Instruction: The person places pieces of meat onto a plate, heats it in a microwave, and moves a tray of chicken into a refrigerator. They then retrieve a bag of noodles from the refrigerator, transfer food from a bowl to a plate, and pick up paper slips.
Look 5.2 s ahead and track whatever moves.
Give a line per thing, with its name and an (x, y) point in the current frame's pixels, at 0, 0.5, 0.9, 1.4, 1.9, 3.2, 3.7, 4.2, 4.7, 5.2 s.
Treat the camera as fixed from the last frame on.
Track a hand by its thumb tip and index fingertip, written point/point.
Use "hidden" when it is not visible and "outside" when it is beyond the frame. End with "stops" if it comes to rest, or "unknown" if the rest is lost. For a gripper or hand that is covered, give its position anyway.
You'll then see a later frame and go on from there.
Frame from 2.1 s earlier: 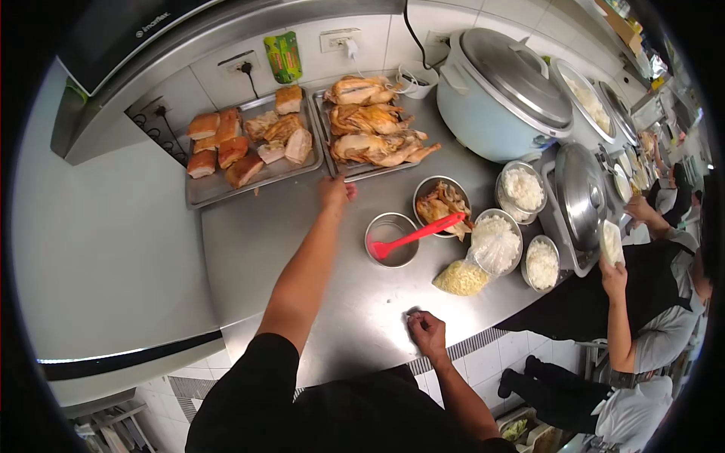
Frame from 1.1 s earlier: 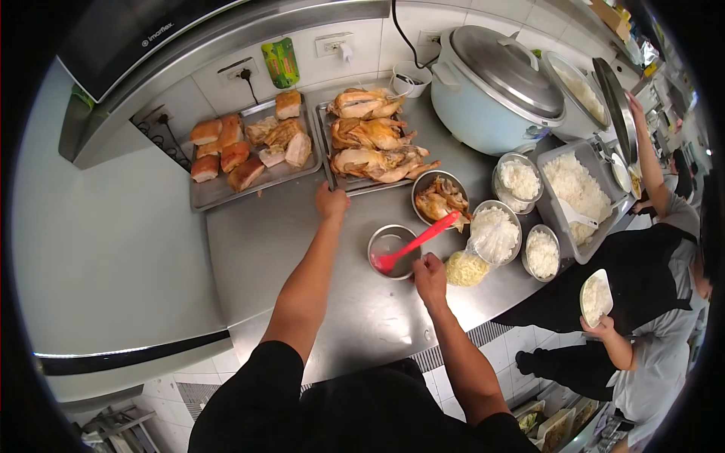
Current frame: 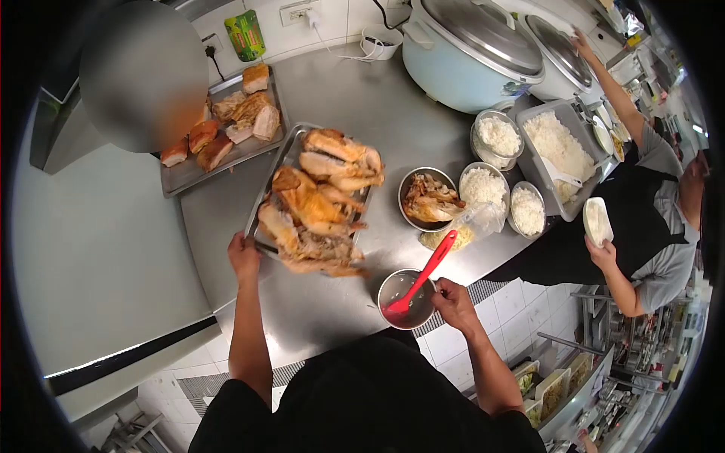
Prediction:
metal tray of roast chickens: (315, 198) (276, 268) (267, 280) (268, 305) (261, 330) stops
small steel pot: (407, 299) (366, 226) (319, 193) (319, 193) (319, 193) hidden hidden hidden hidden hidden
red silicone brush: (421, 277) (387, 213) (337, 176) (337, 176) (337, 176) (337, 176) (337, 176) hidden hidden hidden
glass refrigerator door: hidden hidden hidden hidden hidden (59, 353) hidden (82, 366) (80, 382) (78, 385)
roast chicken half: (312, 254) (286, 328) (295, 329) (316, 335) (315, 314) hidden hidden hidden hidden hidden
left hand: (250, 233)/(251, 229) (234, 322)/(236, 318) (257, 341)/(255, 336) (292, 366)/(294, 363) (303, 366)/(306, 363) outside (147, 421)/(149, 416) (152, 428)/(152, 423) (137, 440)/(137, 433) (139, 435)/(142, 436)
right hand: (434, 293)/(435, 296) (391, 230)/(393, 235) (373, 231)/(369, 233) (330, 233)/(330, 226) (311, 250)/(307, 240) unknown

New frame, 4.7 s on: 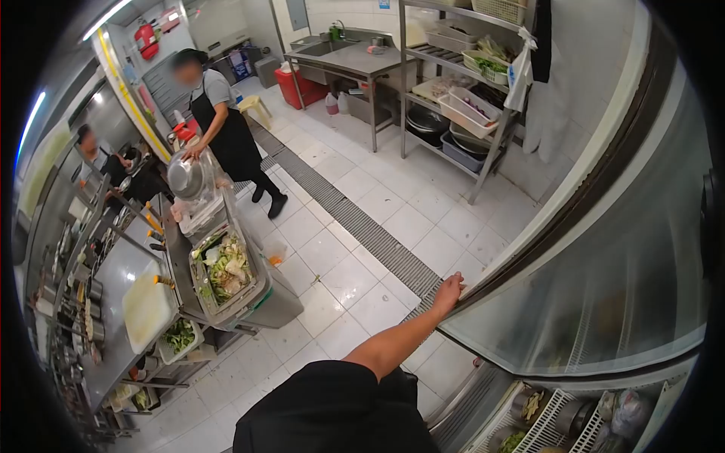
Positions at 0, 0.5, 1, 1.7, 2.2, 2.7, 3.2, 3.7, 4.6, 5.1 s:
glass refrigerator door: (600, 277) (604, 267) (575, 302) stops
white plastic bag with blue print: (631, 410) (631, 410) (631, 410) (631, 410) (631, 410) (624, 423) (590, 428) (590, 429) outside (518, 450)
left hand: (459, 270)/(464, 277) (456, 290)/(451, 286) (443, 352)/(445, 341) outside/(606, 451) outside unknown
right hand: (442, 436)/(435, 442) (432, 443)/(426, 448) outside outside outside outside outside (592, 431)/(598, 444) outside outside

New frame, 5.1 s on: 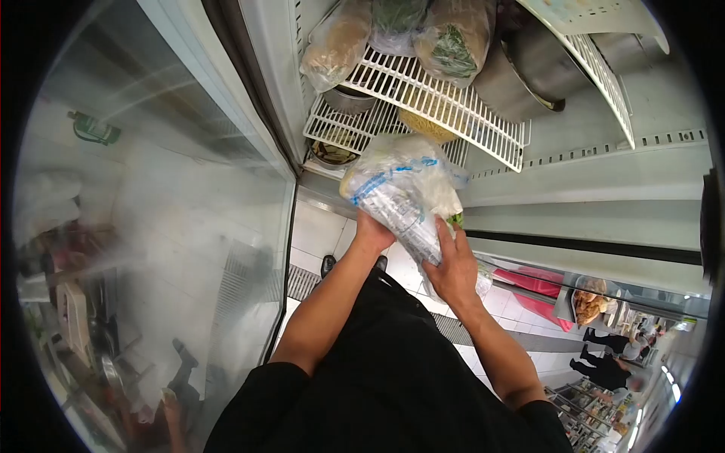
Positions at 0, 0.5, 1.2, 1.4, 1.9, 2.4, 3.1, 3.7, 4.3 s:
white plastic bag with blue print: (408, 198) (403, 151) (401, 145) (399, 147) (407, 151) stops
clear bag of leafy greens: (397, 23) (397, 23) (397, 23) (401, 5) (385, 20) (388, 21) (388, 21) hidden hidden
left hand: (371, 177)/(400, 171) (353, 131)/(346, 131) (372, 111)/(356, 86) (420, 35)/(426, 6) (391, 54)/(386, 16) (396, 126)/(386, 102) (393, 216)/(384, 194) (508, 331)/(503, 328) (607, 286)/(609, 275)
right hand: (429, 259)/(440, 213) (429, 163)/(416, 134) (432, 167)/(427, 138) (433, 174)/(433, 144) (432, 176)/(433, 152) (423, 160)/(431, 134) (440, 322)/(445, 316) (473, 381)/(468, 380) (589, 338)/(590, 338)

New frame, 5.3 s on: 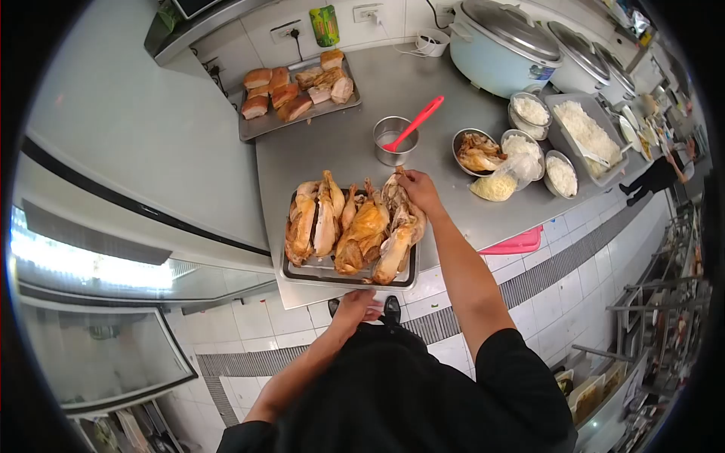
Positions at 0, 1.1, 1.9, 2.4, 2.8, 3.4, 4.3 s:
metal tray of roast chickens: (350, 232) (350, 232) (348, 234) (347, 273) (268, 352) (177, 379) (156, 350)
roast chicken half: (400, 240) (428, 250) (367, 230) (374, 251) (288, 324) (191, 360) (167, 334)
left hand: (371, 290)/(374, 292) (422, 280)/(417, 250) (278, 210)/(273, 215) (287, 275)/(287, 280) (218, 364)/(229, 361) (155, 389)/(168, 388) (155, 378)/(159, 371)
right hand: (400, 173)/(398, 174) (437, 230)/(437, 228) (416, 214)/(426, 213) (401, 246)/(415, 234) (311, 319)/(323, 303) (184, 347)/(194, 341) (146, 315)/(152, 303)

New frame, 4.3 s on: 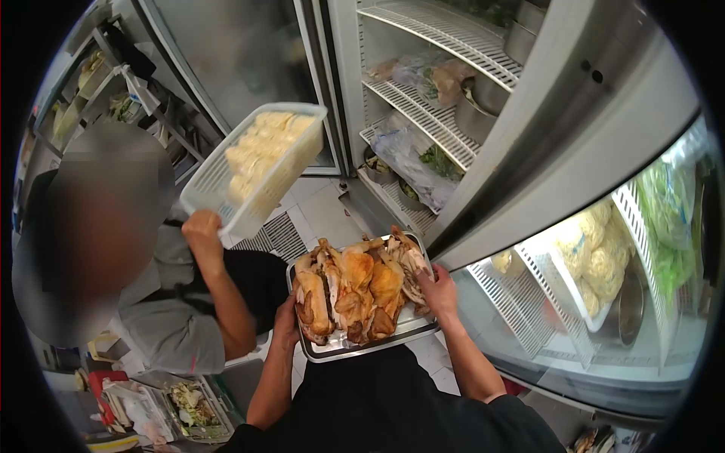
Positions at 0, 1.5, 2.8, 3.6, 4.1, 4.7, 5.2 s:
metal tray of roast chickens: (360, 294) (393, 59) (417, 59) (417, 59) (417, 59) (417, 59) hidden
glass refrigerator door: (249, 68) (249, 68) (261, 74) (251, 81) (264, 109) (304, 190) (528, 385)
roast chicken half: (385, 292) (392, 67) hidden hidden hidden hidden hidden
left hand: (292, 292)/(305, 289) (372, 71)/(381, 75) (167, 70)/(174, 70) (153, 70)/(152, 73) unknown
right hand: (419, 271)/(431, 265) (452, 73)/(459, 68) (414, 339)/(413, 348) (419, 356)/(417, 360) unknown

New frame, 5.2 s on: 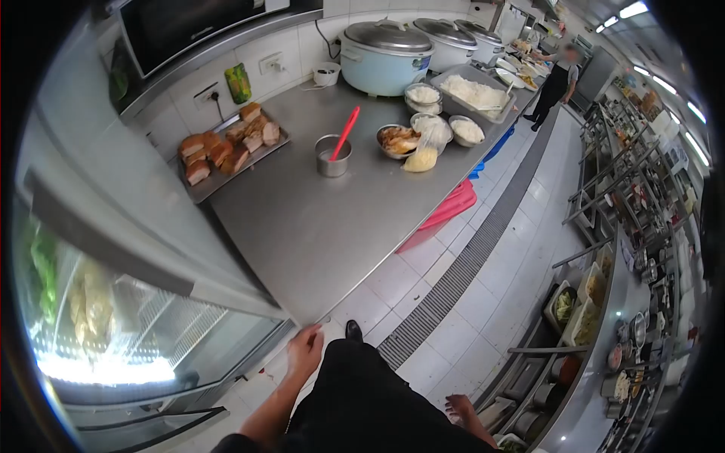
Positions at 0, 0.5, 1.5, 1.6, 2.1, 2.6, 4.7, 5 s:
small steel pot: (333, 155) (333, 155) (322, 148) (317, 141) (302, 112) (302, 112) hidden hidden
red silicone brush: (346, 133) (346, 133) (336, 132) (330, 127) (313, 102) (313, 102) hidden hidden
steel bowl of chicken pieces: (398, 140) (398, 140) (361, 126) (344, 117) (298, 95) (298, 95) hidden hidden
clear bag of yellow noodles: (421, 157) (421, 157) (421, 157) (421, 157) (421, 157) (421, 157) (563, 142) (567, 131)
left hand: (316, 332)/(315, 324) (349, 171)/(341, 160) (334, 153)/(326, 150) (329, 146)/(320, 143) (283, 134)/(280, 137) (380, 142)/(370, 136) (570, 130)/(568, 129) (572, 123)/(570, 122)
right hand: (447, 392)/(445, 394) (447, 261)/(444, 262) (367, 113)/(363, 113) (355, 106)/(353, 107) (328, 80)/(327, 82) (445, 120)/(442, 126) (579, 214)/(576, 215) (601, 186)/(599, 187)

